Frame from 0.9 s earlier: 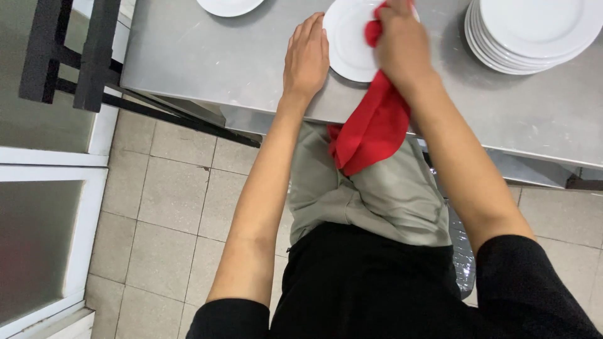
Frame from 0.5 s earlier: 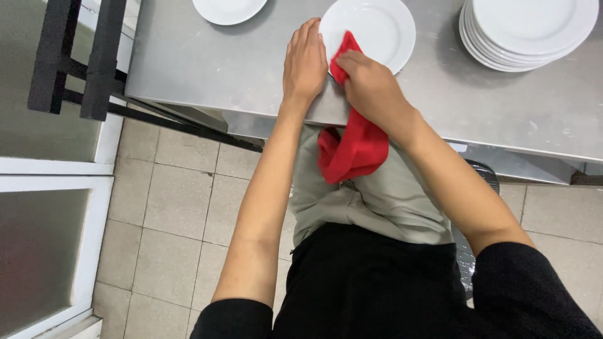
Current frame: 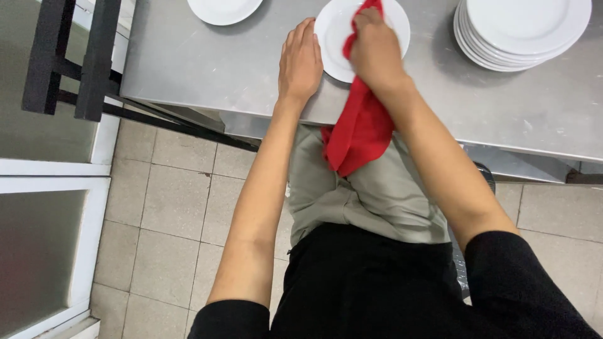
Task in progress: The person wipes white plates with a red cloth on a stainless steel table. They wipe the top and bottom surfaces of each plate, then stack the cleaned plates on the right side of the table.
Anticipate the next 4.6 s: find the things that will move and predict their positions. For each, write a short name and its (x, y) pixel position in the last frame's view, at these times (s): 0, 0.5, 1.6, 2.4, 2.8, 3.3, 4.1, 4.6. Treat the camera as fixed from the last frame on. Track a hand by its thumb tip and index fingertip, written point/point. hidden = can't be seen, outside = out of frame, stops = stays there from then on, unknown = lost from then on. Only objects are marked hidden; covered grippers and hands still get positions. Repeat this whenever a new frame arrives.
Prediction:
small white plate: (362, 39) (362, 39) (362, 39) (362, 39) (362, 39) (362, 39) (372, 35) (372, 73)
red cloth: (360, 118) (356, 135) (361, 117) (364, 119) (354, 125) (362, 143) (385, 130) (380, 135)
left hand: (314, 37)/(314, 20) (312, 37)/(312, 20) (311, 36)/(313, 20) (310, 38)/(311, 21) (310, 37)/(311, 20) (315, 41)/(324, 17) (345, 67)/(343, 63) (337, 66)/(332, 94)
right hand: (365, 41)/(356, 31) (370, 68)/(371, 73) (377, 45)/(363, 35) (387, 33)/(375, 20) (338, 65)/(318, 40) (373, 94)/(361, 80) (427, 69)/(434, 49) (398, 61)/(412, 34)

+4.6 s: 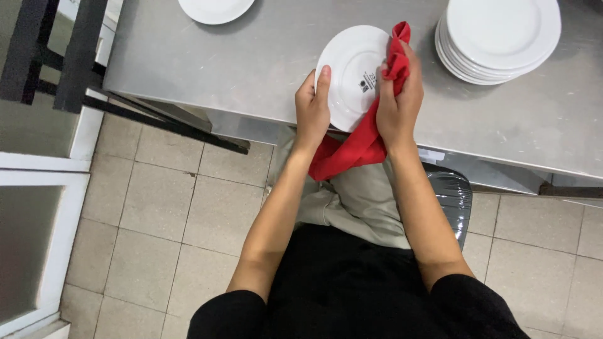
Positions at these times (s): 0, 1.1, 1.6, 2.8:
small white plate: (359, 78) (344, 79) (345, 76) (327, 74)
red cloth: (366, 139) (357, 136) (335, 135) (345, 141)
left hand: (325, 69)/(320, 96) (306, 67)/(314, 60) (304, 66)/(319, 60) (295, 71)/(287, 58)
right hand: (385, 68)/(398, 43) (368, 66)/(368, 42) (317, 68)/(312, 46) (339, 90)/(330, 72)

